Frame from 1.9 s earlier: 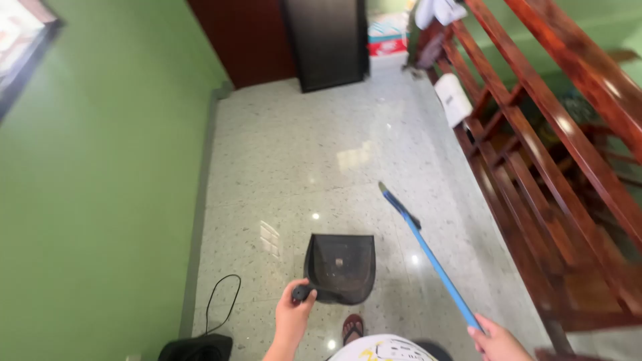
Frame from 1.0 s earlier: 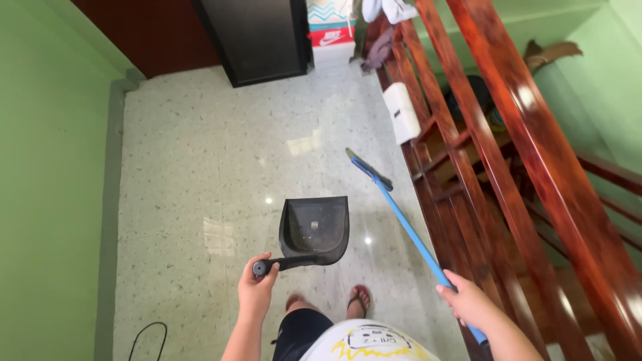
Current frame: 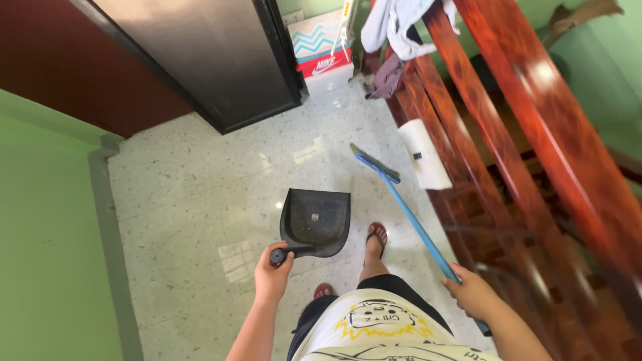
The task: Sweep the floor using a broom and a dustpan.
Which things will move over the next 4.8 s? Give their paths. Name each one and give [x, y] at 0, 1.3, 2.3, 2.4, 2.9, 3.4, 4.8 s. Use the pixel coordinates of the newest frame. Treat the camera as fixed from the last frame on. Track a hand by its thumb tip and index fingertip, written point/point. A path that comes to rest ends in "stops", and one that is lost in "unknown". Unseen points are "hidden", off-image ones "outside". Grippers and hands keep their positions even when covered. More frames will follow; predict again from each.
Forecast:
black long-handled dustpan: [314, 224] [283, 106] [298, 104] [297, 104] [292, 109] [288, 114] [297, 119]
blue broom: [409, 215] [349, 121] [337, 117] [332, 103] [331, 121] [317, 107] [358, 134]
left hand: [292, 253]/[286, 246] [279, 128]/[275, 126] [287, 144]/[285, 140] [283, 145]/[281, 140] [275, 150]/[272, 146] [270, 157]/[268, 152] [267, 157]/[271, 151]
right hand: [443, 283]/[445, 265] [367, 148]/[372, 153] [367, 148]/[370, 143] [358, 134]/[361, 131] [350, 153]/[353, 151] [320, 141]/[325, 141] [347, 162]/[350, 167]

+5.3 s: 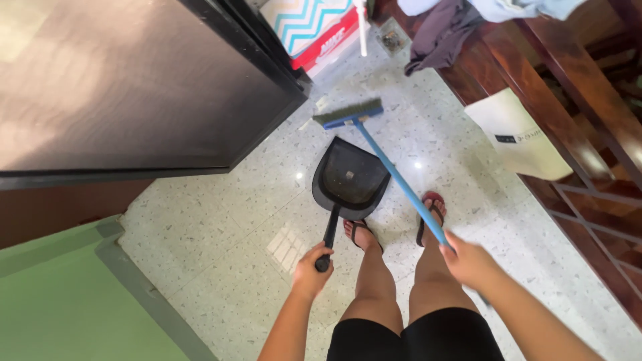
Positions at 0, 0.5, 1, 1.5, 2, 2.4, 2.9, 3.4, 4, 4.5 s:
black long-handled dustpan: [349, 182] [312, 203] [327, 200] [343, 197] [358, 227] [324, 256] [250, 259] [235, 254] [284, 281] [294, 287]
blue broom: [397, 178] [346, 181] [428, 165] [409, 221] [449, 248] [455, 226] [316, 216] [284, 268] [401, 254] [349, 327]
left hand: [332, 262]/[331, 253] [317, 288]/[312, 280] [325, 275]/[322, 265] [327, 271]/[325, 261] [330, 299]/[328, 288] [282, 327]/[280, 316] [206, 319]/[203, 311] [202, 320]/[202, 311] [240, 352]/[242, 344] [257, 354]/[259, 343]
right hand: [442, 248]/[444, 228] [384, 235]/[385, 226] [456, 216]/[455, 210] [425, 276]/[430, 256] [474, 318]/[480, 297] [446, 279]/[456, 266] [318, 273]/[329, 255] [300, 340]/[309, 321] [383, 288]/[393, 286] outside

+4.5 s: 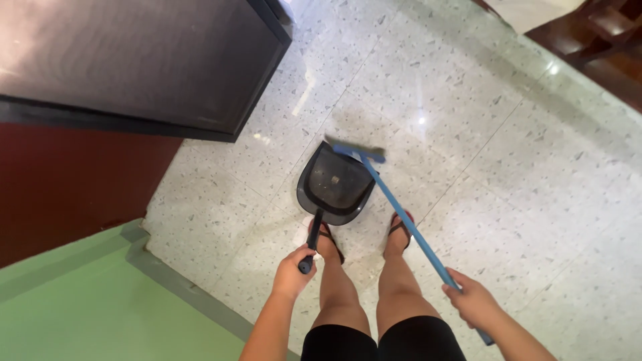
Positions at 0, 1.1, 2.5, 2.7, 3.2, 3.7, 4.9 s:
black long-handled dustpan: [334, 187] [264, 230] [174, 279] [170, 280] [162, 295] [154, 317] [148, 322]
blue broom: [404, 218] [341, 236] [180, 205] [202, 237] [132, 267] [170, 305] [130, 287]
left hand: [315, 264]/[313, 252] [241, 296]/[238, 287] [179, 357]/[173, 353] [181, 358]/[174, 354] outside outside outside
right hand: [443, 286]/[447, 268] [365, 308]/[376, 290] [220, 239]/[219, 220] [242, 279]/[241, 258] [174, 299]/[174, 277] [205, 324]/[208, 309] [174, 307]/[172, 288]

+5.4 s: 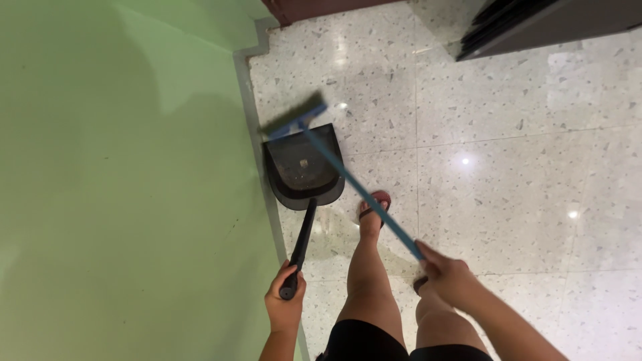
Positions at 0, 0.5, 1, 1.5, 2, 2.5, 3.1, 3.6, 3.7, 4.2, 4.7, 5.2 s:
black long-handled dustpan: [305, 170] [344, 158] [378, 166] [415, 171] [544, 187] [624, 197] outside outside outside outside outside outside
blue broom: [355, 185] [380, 114] [449, 148] [448, 191] outside outside outside [613, 295] [594, 312] outside [602, 345] outside
left hand: [302, 275]/[295, 268] [330, 263]/[324, 254] [354, 259]/[350, 249] [378, 254]/[376, 243] [478, 258]/[482, 245] [552, 263]/[556, 252] [622, 292]/[628, 281] [612, 310]/[623, 300] [623, 311]/[633, 301] outside [634, 349]/outside outside
right hand: [422, 266]/[416, 242] [415, 190]/[416, 171] [489, 231]/[490, 213] [475, 273]/[475, 257] [638, 311]/outside [595, 278]/[610, 268] outside [585, 360]/[556, 360] outside outside outside outside

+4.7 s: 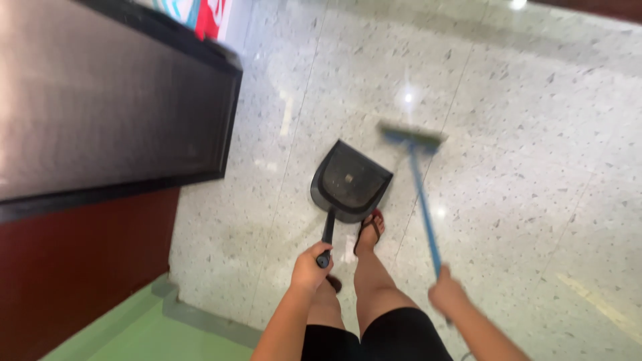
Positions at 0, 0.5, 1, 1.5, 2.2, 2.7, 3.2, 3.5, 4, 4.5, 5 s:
black long-handled dustpan: [349, 183] [345, 184] [299, 102] [280, 82] [283, 60] [281, 54] [315, 35] [342, 37] [368, 38] [443, 33] [504, 45]
blue broom: [424, 209] [432, 213] [442, 147] [389, 88] outside [356, 54] [463, 33] [478, 13] [412, 104] [597, 87] [610, 65]
left hand: [330, 257]/[329, 246] [329, 234]/[328, 220] [276, 182]/[272, 170] [269, 142]/[266, 132] [288, 119]/[282, 115] [283, 126]/[277, 115] [305, 108]/[301, 97] [323, 106]/[322, 96] [338, 101]/[337, 93] [405, 93]/[404, 81] [461, 107]/[462, 98]
right hand: [437, 286]/[448, 264] [464, 304]/[468, 280] [455, 226]/[466, 213] [417, 156]/[425, 145] [375, 20]/[384, 24] [395, 109]/[399, 94] [477, 95]/[484, 95] [470, 68]/[472, 69] [433, 163]/[440, 147] [572, 146]/[573, 154] [580, 116]/[588, 118]

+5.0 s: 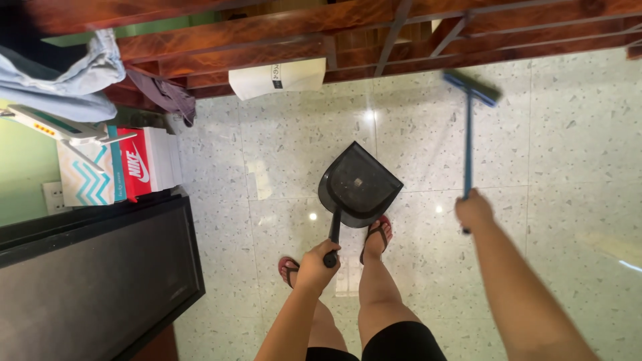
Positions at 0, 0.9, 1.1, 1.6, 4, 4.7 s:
black long-handled dustpan: [357, 188] [421, 187] [438, 189] [482, 205] outside outside
blue broom: [468, 146] [582, 194] [535, 216] [531, 270] outside outside
left hand: [338, 256]/[337, 246] [384, 258]/[388, 247] [397, 259]/[401, 248] [442, 248]/[442, 236] outside outside
right hand: [460, 198]/[471, 192] [550, 232]/[550, 241] [498, 262]/[519, 260] outside/[539, 354] outside outside

